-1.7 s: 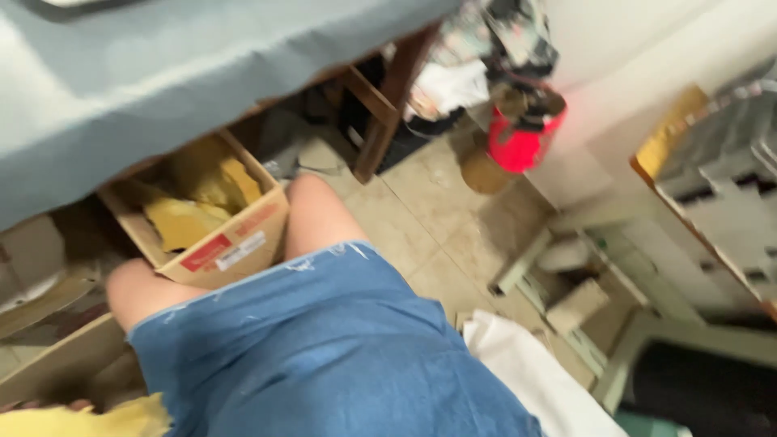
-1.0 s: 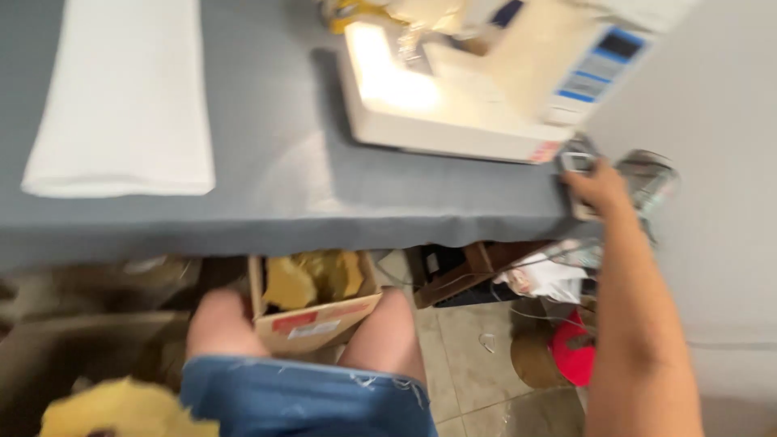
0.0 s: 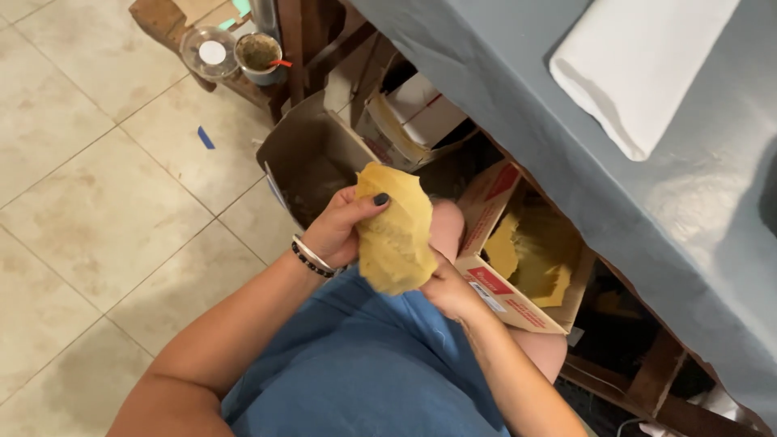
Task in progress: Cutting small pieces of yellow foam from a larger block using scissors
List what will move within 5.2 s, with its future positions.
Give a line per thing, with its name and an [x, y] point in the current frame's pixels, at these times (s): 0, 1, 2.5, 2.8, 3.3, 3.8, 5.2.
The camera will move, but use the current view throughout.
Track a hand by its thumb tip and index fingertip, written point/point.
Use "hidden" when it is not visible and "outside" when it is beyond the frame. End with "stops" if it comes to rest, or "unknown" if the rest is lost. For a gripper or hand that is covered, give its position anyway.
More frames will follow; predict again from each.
yellow foam block: [395, 228] [330, 212] [286, 191] [288, 186] [291, 189] [291, 188] [291, 203]
metal scissors: [463, 266] [379, 180] [344, 224] [339, 233] stops
left hand: [386, 201]/[392, 200] [355, 221]/[356, 197] [315, 191]/[296, 174] [322, 198]/[307, 184] [332, 205]/[311, 191] [325, 195]/[312, 186] [334, 213]/[317, 198]
right hand: [405, 263]/[403, 232] [357, 219]/[363, 211] [333, 250]/[342, 261] [326, 257]/[339, 260] [329, 249]/[341, 259] [329, 253]/[335, 261] [326, 253]/[341, 259]

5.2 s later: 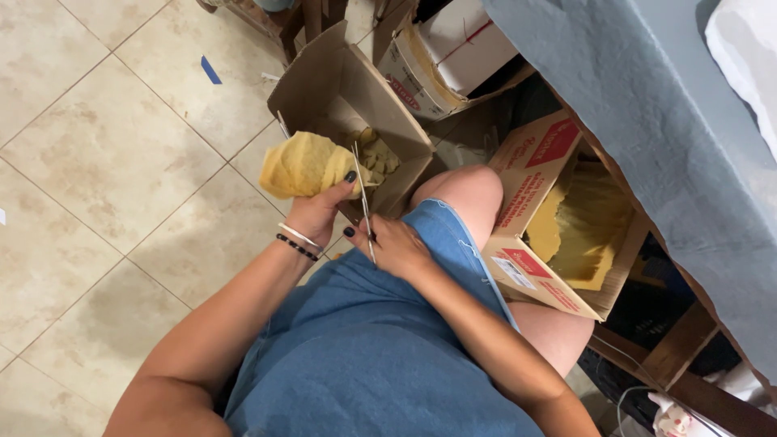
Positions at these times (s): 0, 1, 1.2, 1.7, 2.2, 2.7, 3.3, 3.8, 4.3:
yellow foam block: [308, 166] [317, 162] [316, 161] [321, 160] [319, 161] [322, 169] [322, 169] [329, 175] [331, 177]
left hand: [357, 181]/[338, 160] [363, 196]/[345, 170] [361, 189]/[348, 167] [361, 177]/[349, 159] [355, 168]/[343, 154] [355, 182]/[344, 166] [351, 175]/[341, 163] [340, 187]/[336, 171] [348, 172]/[334, 147]
right hand: [349, 231]/[365, 234] [355, 225]/[364, 232] [359, 219]/[368, 236] [354, 235]/[361, 236] [357, 221]/[368, 238] [350, 234]/[359, 239] [357, 225]/[370, 244] [352, 242]/[361, 239] [355, 225]/[365, 237]

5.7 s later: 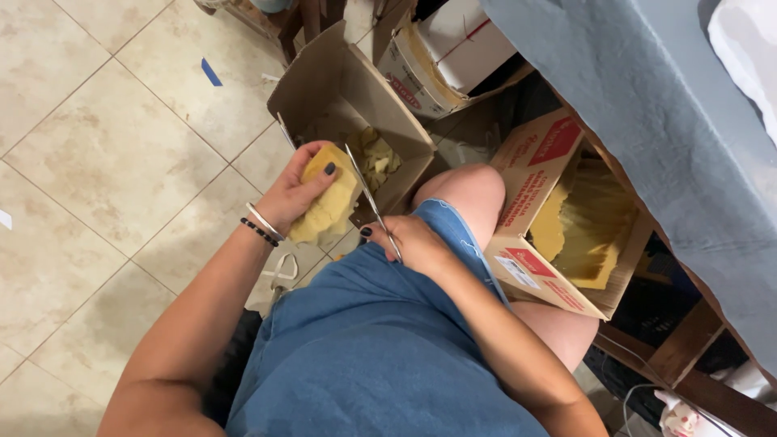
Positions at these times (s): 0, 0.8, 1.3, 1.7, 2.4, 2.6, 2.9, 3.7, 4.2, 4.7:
yellow foam block: [327, 194] [333, 217] [329, 206] [336, 208] [333, 211] [342, 218] [337, 210] [339, 209] [331, 205] [340, 222]
metal scissors: [373, 203] [375, 206] [385, 218] [378, 206] [384, 218] [381, 216] [382, 208] [380, 214] [382, 210] [378, 216]
left hand: [338, 171]/[332, 145] [358, 195]/[355, 193] [345, 203]/[352, 186] [353, 202]/[353, 193] [340, 204]/[346, 194] [356, 212]/[360, 205] [347, 197]/[347, 193] [349, 199]/[353, 188] [344, 211]/[346, 182] [362, 212]/[363, 199]
right hand: [366, 229]/[378, 247] [373, 231]/[402, 235] [383, 251]/[412, 236] [380, 236]/[408, 235] [390, 254]/[424, 235] [384, 252]/[414, 230] [386, 236]/[417, 233] [376, 251]/[405, 238] [383, 243]/[410, 246] [381, 248]/[414, 233]

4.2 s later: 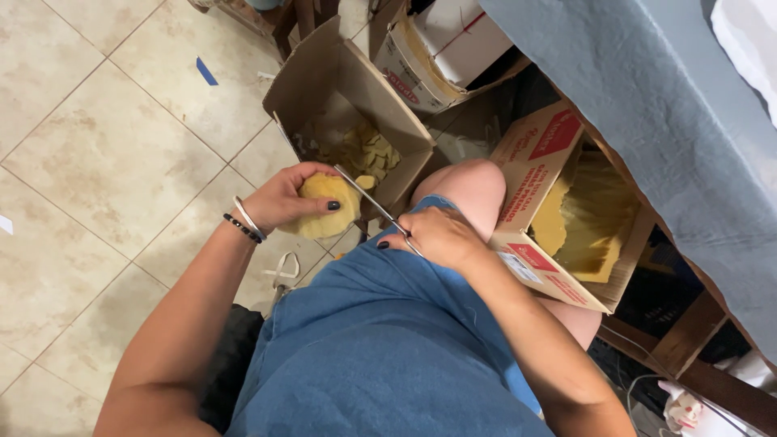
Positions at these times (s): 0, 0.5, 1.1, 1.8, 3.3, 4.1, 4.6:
yellow foam block: [328, 205] [338, 222] [331, 203] [340, 209] [333, 207] [335, 203] [327, 196]
metal scissors: [380, 209] [376, 215] [390, 215] [383, 211] [446, 235] [374, 209] [381, 214]
left hand: [341, 211]/[343, 182] [360, 211]/[360, 198] [346, 202]/[345, 183] [357, 202]/[357, 189] [347, 202]/[349, 177] [351, 193]/[346, 181] [342, 184]/[336, 159]
right hand: [382, 243]/[409, 245] [379, 248]/[412, 231] [385, 246]/[417, 234] [382, 241]/[414, 234] [436, 277]/[450, 267] [381, 248]/[398, 244] [374, 246]/[403, 249]

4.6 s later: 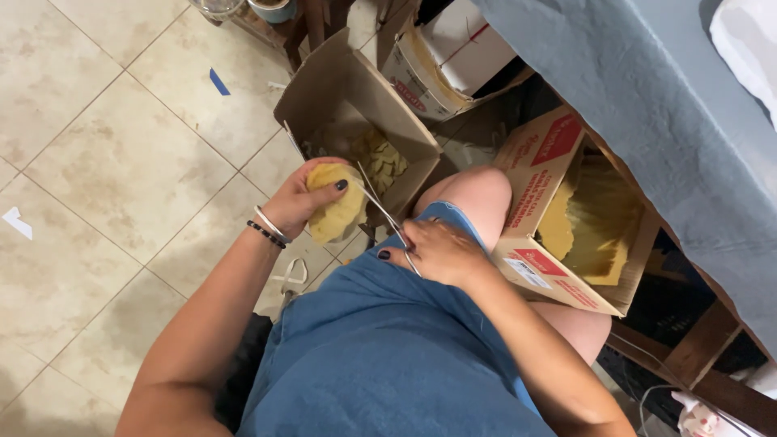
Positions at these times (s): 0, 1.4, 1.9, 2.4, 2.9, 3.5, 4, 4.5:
yellow foam block: [336, 202] [347, 208] [341, 200] [354, 214] [347, 207] [353, 214] [342, 200] [351, 212]
metal scissors: [388, 218] [384, 216] [400, 224] [387, 216] [403, 214] [388, 213] [404, 211] [389, 219]
left hand: [351, 189]/[345, 165] [361, 194]/[356, 185] [349, 189]/[343, 168] [371, 201]/[365, 184] [358, 199]/[357, 173] [373, 208]/[370, 199] [352, 194]/[352, 183] [364, 204]/[367, 197]
right hand: [382, 250]/[410, 254] [383, 240]/[407, 254] [392, 251]/[415, 251] [383, 244]/[402, 253] [397, 244]/[426, 251] [387, 242]/[415, 247] [399, 237]/[425, 245] [385, 250]/[415, 247]

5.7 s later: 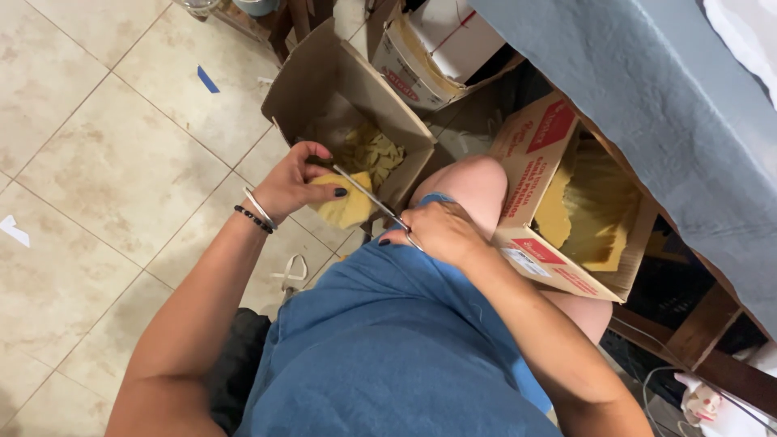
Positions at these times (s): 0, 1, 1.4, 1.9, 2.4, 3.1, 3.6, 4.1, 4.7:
yellow foam block: [344, 200] [332, 188] [325, 186] [345, 188] [332, 193] [343, 196] [331, 193] [352, 196] [336, 189]
metal scissors: [381, 208] [380, 205] [397, 202] [382, 200] [386, 204] [378, 206] [386, 203] [383, 206] [397, 202]
left hand: [342, 197]/[327, 157] [328, 178]/[308, 152] [321, 176]/[306, 156] [339, 178]/[328, 163] [339, 198]/[331, 169] [349, 196]/[336, 176] [337, 188]/[333, 171] [362, 201]/[356, 180] [340, 196]/[330, 159]
right hand: [386, 237]/[417, 236] [380, 232]/[411, 238] [391, 229]/[424, 236] [382, 231]/[411, 237] [390, 234]/[411, 242] [388, 236]/[402, 242] [400, 236]/[412, 242] [383, 235]/[413, 242] [395, 239]/[418, 236]

